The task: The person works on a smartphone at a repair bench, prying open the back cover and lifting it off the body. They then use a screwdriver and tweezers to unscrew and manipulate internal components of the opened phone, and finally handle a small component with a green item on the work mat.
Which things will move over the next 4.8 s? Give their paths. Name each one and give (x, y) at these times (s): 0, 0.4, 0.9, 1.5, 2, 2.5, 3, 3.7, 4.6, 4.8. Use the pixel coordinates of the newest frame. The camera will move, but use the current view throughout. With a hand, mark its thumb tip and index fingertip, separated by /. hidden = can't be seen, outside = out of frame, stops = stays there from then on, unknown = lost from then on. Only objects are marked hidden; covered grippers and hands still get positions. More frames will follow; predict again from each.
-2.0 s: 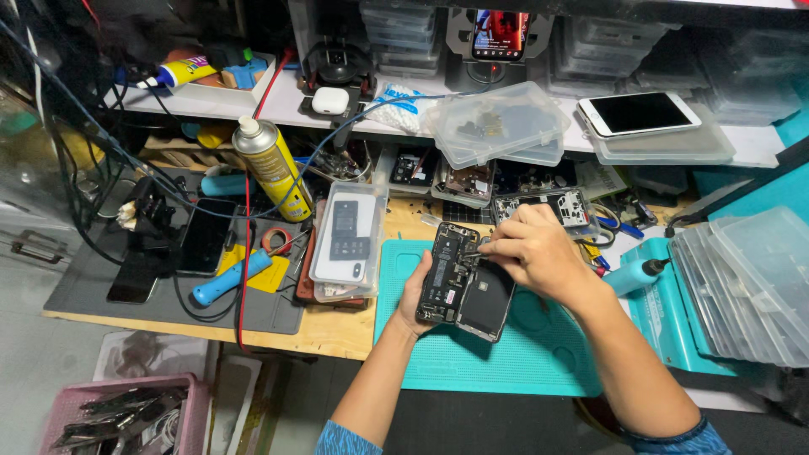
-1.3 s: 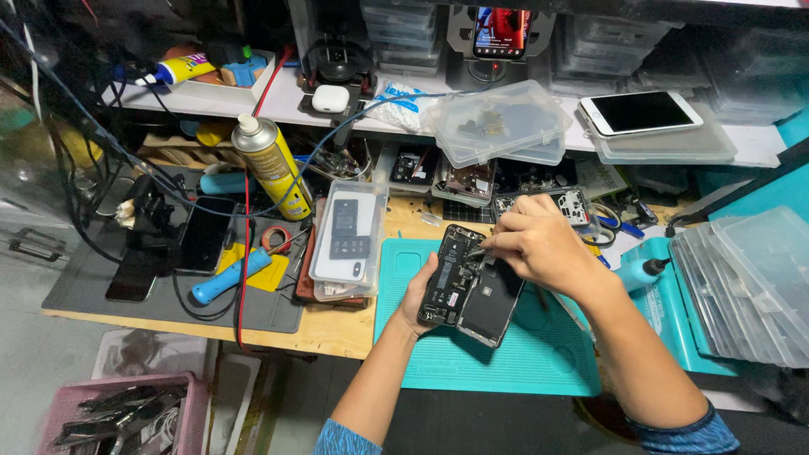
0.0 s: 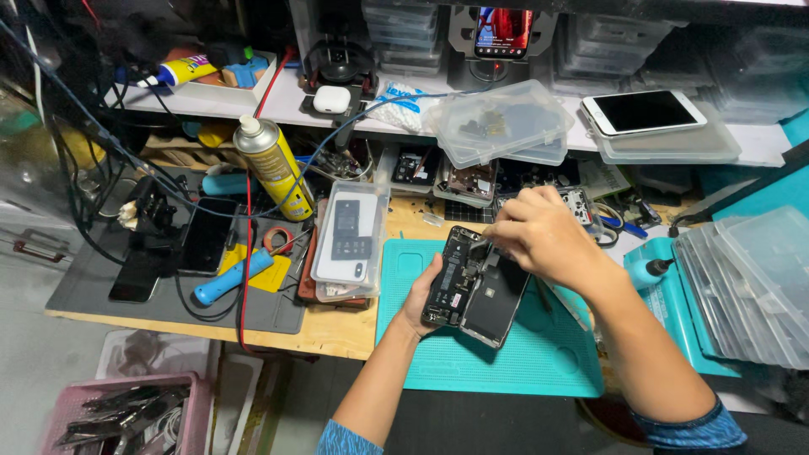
opened smartphone body with exposed battery: (454, 277) (444, 266) (441, 265) (438, 261) (442, 240) (438, 237) (451, 258) (456, 269) (464, 266) (465, 265)
black phone screen panel: (494, 302) (485, 269) (482, 265) (494, 253) (407, 256) (356, 235) (353, 242) stops
metal tweezers: (485, 240) (527, 233) (521, 281) (539, 274) (469, 257) (389, 253) (534, 252) (504, 265) (521, 265) (521, 263)
left hand: (439, 248)/(481, 256) (424, 241)/(464, 244) (422, 243)/(461, 246) (416, 246)/(457, 242) (464, 243)/(487, 232) (407, 224)/(450, 209) (429, 232)/(468, 240) (461, 267)/(470, 259) (438, 250)/(449, 245) (443, 252)/(452, 247)
right hand: (500, 247)/(491, 237) (518, 240)/(525, 227) (491, 271)/(491, 268) (514, 266)/(512, 266) (428, 265)/(428, 267) (390, 238)/(404, 214) (515, 241)/(500, 236) (478, 274)/(480, 267) (500, 267)/(498, 264) (502, 267)/(498, 264)

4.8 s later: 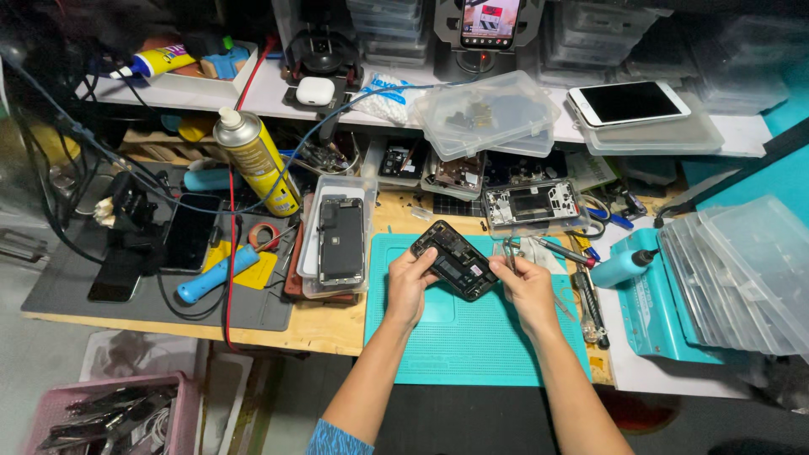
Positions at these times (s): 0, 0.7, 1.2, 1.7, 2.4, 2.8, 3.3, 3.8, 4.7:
opened smartphone body with exposed battery: (455, 260) (456, 260) (461, 255) (467, 257) (472, 263) (472, 263) (450, 261) (461, 257) (458, 242)
metal tweezers: (511, 257) (510, 256) (517, 257) (464, 277) (473, 271) (473, 271) (514, 265) (515, 263) (501, 260)
left hand: (432, 248)/(442, 242) (427, 242)/(442, 241) (456, 257)/(458, 242) (468, 274)/(473, 252) (470, 275)/(478, 267) (468, 272)/(475, 261) (432, 247)/(442, 242) (446, 253)/(455, 250) (457, 268)/(460, 259)
right hand: (492, 262)/(488, 258) (491, 261)/(487, 260) (492, 258)/(494, 242) (475, 274)/(459, 244) (475, 272)/(471, 254) (475, 270)/(470, 251) (490, 271)/(487, 263) (487, 271)/(483, 269) (472, 267)/(472, 264)

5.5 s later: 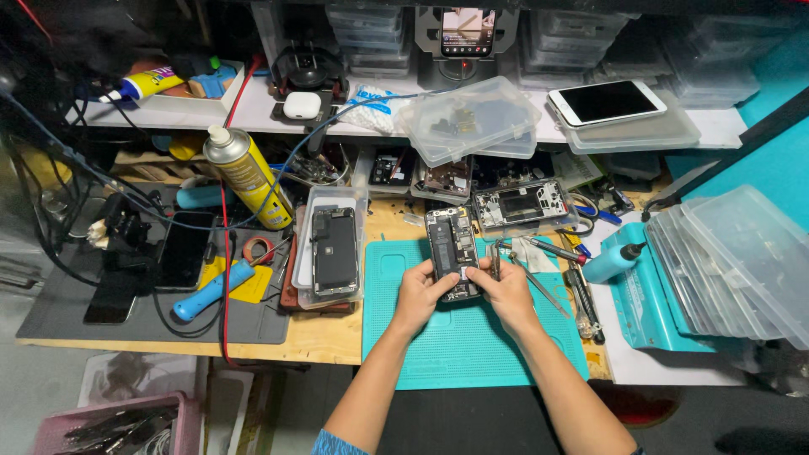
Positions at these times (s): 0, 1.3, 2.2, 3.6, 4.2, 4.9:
opened smartphone body with exposed battery: (453, 253) (447, 256) (446, 254) (445, 255) (438, 258) (442, 266)
left hand: (458, 275)/(460, 262) (459, 276)/(454, 269) (458, 274)/(455, 270) (456, 275)/(450, 268) (438, 261)/(446, 254) (436, 253)/(442, 246)

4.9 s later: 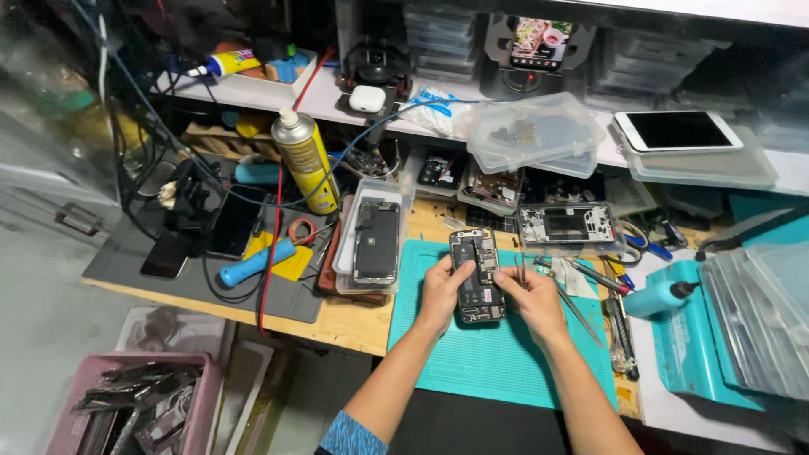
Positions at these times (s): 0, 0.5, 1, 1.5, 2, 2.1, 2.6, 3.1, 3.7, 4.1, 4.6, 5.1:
opened smartphone body with exposed battery: (477, 276) (473, 278) (478, 286) (478, 288) (482, 291) (481, 291) (482, 291) (480, 291) (476, 286) (479, 285) (482, 286) (476, 283)
left hand: (472, 262)/(479, 256) (472, 262)/(478, 256) (474, 272)/(480, 269) (476, 275)/(482, 272) (481, 280)/(486, 275) (480, 279)/(486, 276) (480, 280)/(486, 276) (480, 278)/(486, 275) (473, 273)/(480, 269) (476, 273)/(481, 269) (478, 278)/(484, 270) (474, 273)/(473, 260)
right hand: (497, 274)/(493, 273) (498, 270)/(494, 269) (496, 272)/(496, 269) (496, 275)/(494, 270) (498, 273)/(496, 268) (498, 272)/(497, 268) (494, 274)/(495, 270) (494, 276)/(493, 267) (501, 276)/(497, 271) (498, 273)/(498, 271) (513, 265)/(507, 258) (512, 281)/(512, 268)

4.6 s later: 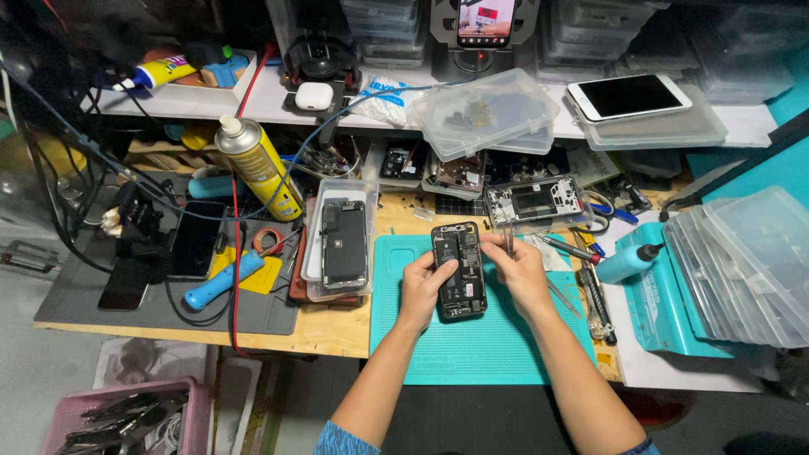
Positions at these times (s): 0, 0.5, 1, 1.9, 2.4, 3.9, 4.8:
metal tweezers: (509, 243) (490, 257) (473, 262) stops
left hand: (454, 263)/(459, 254) (450, 258)/(448, 246) stops
right hand: (487, 246)/(481, 239) (487, 262)/(485, 249) (472, 271)/(472, 256) stops

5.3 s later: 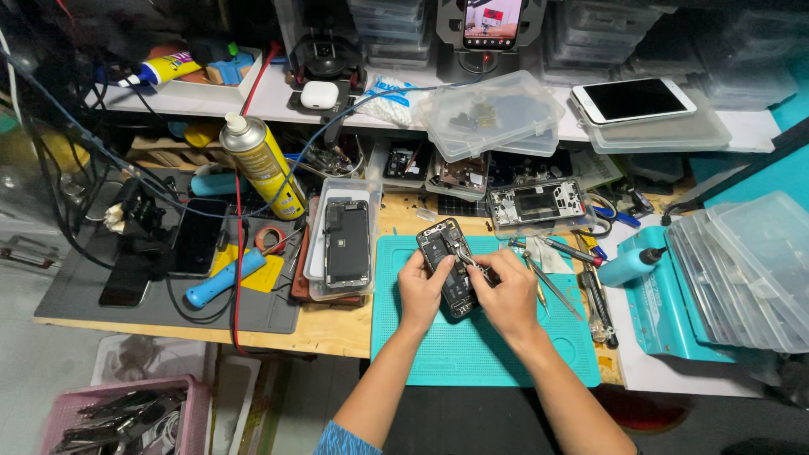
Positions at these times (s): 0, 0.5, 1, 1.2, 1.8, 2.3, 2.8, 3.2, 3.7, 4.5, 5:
opened smartphone body with exposed battery: (449, 268) (449, 267) (449, 269) (449, 269) (450, 269) (451, 272) (457, 276) stops
metal tweezers: (474, 263) (490, 261) (487, 260) (487, 260) (488, 264) (501, 251) (502, 250) (503, 252) (501, 254) (509, 250) (492, 252)
left hand: (450, 259)/(446, 246) (445, 254)/(445, 244) (447, 255)/(448, 245) (447, 255)/(448, 244) (446, 255)/(448, 245) (452, 259)/(453, 252) (460, 265)/(457, 263) (463, 267)/(454, 263) (466, 269)/(460, 258) (468, 269)/(459, 263) (455, 274)/(459, 263)
right hand: (471, 268)/(475, 260) (482, 264)/(483, 253) (482, 263)/(483, 251) (482, 263)/(482, 252) (483, 263)/(484, 256) (498, 252)/(498, 243) (500, 250)/(499, 244) (502, 252)/(502, 246) (499, 253)/(498, 248) (506, 250)/(505, 244) (465, 262)/(489, 256)

